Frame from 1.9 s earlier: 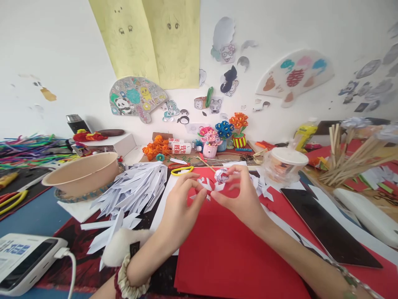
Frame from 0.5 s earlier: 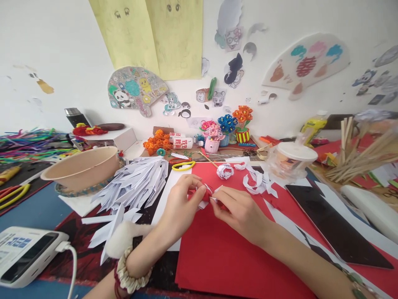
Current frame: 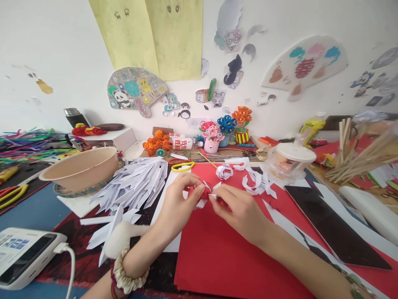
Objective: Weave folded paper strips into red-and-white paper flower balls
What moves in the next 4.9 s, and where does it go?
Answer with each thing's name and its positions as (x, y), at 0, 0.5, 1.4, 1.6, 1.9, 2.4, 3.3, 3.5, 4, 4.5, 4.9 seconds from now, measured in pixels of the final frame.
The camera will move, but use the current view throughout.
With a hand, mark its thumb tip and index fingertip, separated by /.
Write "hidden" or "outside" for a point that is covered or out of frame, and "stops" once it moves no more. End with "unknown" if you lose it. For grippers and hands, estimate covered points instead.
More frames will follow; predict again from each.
red-and-white woven paper flower ball: (200, 194) (200, 193) (209, 203) (210, 204) (209, 201) (207, 201) (210, 189) (216, 189) (220, 193) (217, 198) (218, 199)
left hand: (204, 185)/(205, 192) (208, 195)/(202, 183) (212, 212)/(219, 189) (213, 210)/(220, 192) (215, 214)/(218, 188) (200, 209)/(202, 212) (202, 196)/(205, 201) (211, 199)/(214, 205) (217, 200)/(223, 208) (210, 200)/(224, 210) (209, 200)/(222, 209)
right hand: (214, 197)/(215, 207) (214, 201)/(216, 211) (208, 192)/(201, 196) (208, 193)/(201, 197) (210, 190)/(201, 194) (204, 222)/(196, 192) (213, 196)/(213, 165) (223, 173)/(204, 172) (221, 177)/(213, 184) (210, 186)/(214, 193) (208, 187)/(214, 197)

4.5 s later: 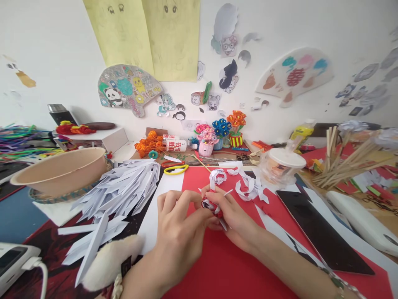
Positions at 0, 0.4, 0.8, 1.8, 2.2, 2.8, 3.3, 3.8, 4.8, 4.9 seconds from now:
red-and-white woven paper flower ball: (210, 205) (210, 206) (209, 195) (209, 194) (205, 186) (205, 187) (208, 191) (208, 197) stops
left hand: (203, 208)/(217, 219) (202, 207)/(214, 217) (210, 203)/(210, 204) (198, 199)/(201, 205) (198, 194)/(198, 190) (205, 204)/(207, 198) (205, 201)/(199, 196) (210, 210)/(201, 208) (206, 203)/(202, 206) (206, 203)/(202, 206)
right hand: (203, 192)/(207, 199) (201, 193)/(207, 204) (213, 181)/(207, 189) (212, 182)/(205, 192) (211, 184)/(207, 180) (213, 184)/(210, 177) (215, 190)/(206, 171) (220, 189)/(201, 178) (216, 185)/(202, 177) (216, 186)/(202, 177)

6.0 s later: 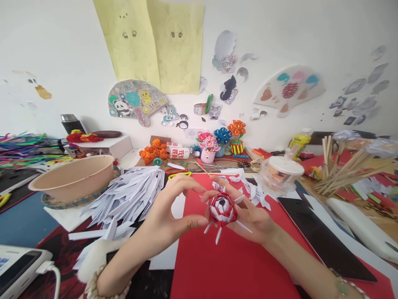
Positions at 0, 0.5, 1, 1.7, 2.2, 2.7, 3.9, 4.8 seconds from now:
red-and-white woven paper flower ball: (221, 208) (224, 217) (219, 234) (217, 214) (212, 202) (213, 204) (204, 208) (204, 208)
left hand: (211, 222)/(205, 196) (225, 240)/(223, 202) (205, 207)/(206, 203) (201, 212)/(200, 220) (196, 204)/(198, 212) (197, 207)/(198, 215) (195, 221)/(200, 204) (200, 220)/(204, 197)
right hand: (235, 207)/(212, 177) (235, 209)/(205, 184) (212, 201)/(204, 191) (219, 187)/(211, 181) (206, 217)/(204, 191) (207, 217)/(205, 196) (207, 223)/(202, 199) (206, 218)/(201, 196)

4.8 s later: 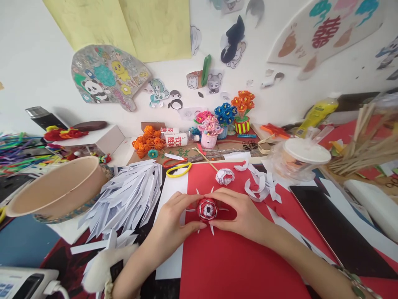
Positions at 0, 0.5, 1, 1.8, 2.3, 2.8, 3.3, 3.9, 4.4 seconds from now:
left hand: (204, 223)/(207, 200) (203, 218)/(205, 200) (201, 216)/(204, 198) (203, 215)/(205, 197) (202, 215)/(203, 195) (203, 216)/(202, 198) (201, 215)/(197, 211) (203, 219)/(201, 204) (203, 218)/(201, 204)
right hand: (211, 222)/(204, 198) (212, 220)/(204, 193) (213, 212)/(206, 192) (214, 212)/(205, 193) (214, 212)/(206, 191) (213, 211)/(206, 191) (211, 218)/(208, 194) (216, 215)/(208, 197) (217, 215)/(208, 202)

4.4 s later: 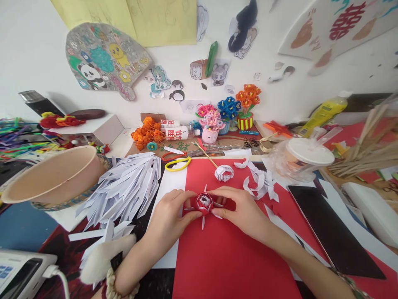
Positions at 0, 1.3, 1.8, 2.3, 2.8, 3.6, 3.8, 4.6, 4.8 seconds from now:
red-and-white woven paper flower ball: (204, 203) (207, 194) (206, 190) (207, 188) (206, 189) (206, 188) (206, 190) (203, 194) (200, 196)
left hand: (200, 213)/(199, 199) (200, 212)/(201, 216) (205, 211)/(205, 213) (205, 207)/(207, 206) (206, 204)/(212, 201) (206, 207)/(213, 203) (204, 207)/(210, 202) (204, 214)/(210, 211) (207, 220)/(211, 215)
right hand: (214, 210)/(205, 197) (211, 214)/(216, 210) (214, 201)/(210, 205) (214, 200)/(212, 206) (218, 200)/(212, 201) (219, 202)/(215, 208) (221, 203)/(213, 208) (217, 208)/(215, 214) (217, 209)/(218, 220)

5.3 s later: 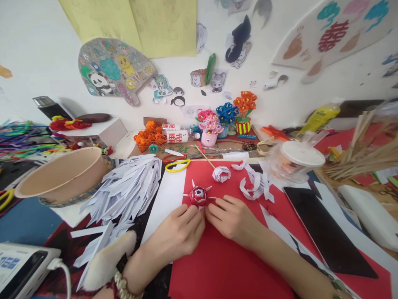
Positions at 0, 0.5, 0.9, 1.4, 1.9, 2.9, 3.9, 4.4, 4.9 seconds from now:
red-and-white woven paper flower ball: (198, 196) (200, 194) (201, 193) (201, 202) (201, 195) (207, 195) (208, 203) (212, 207) (212, 203)
left hand: (203, 221)/(200, 226) (199, 210)/(204, 213) (195, 196)/(197, 200) (195, 193)/(197, 201) (199, 196)/(199, 201) (199, 197)/(202, 200) (203, 201)/(200, 206) (204, 215)/(207, 214) (194, 208)/(202, 214)
right hand: (210, 211)/(213, 219) (212, 204)/(208, 211) (207, 198)/(207, 203) (205, 195)/(206, 203) (205, 194)/(207, 199) (197, 207)/(198, 189) (199, 221)/(194, 191) (204, 226)/(198, 200) (208, 216)/(200, 199)

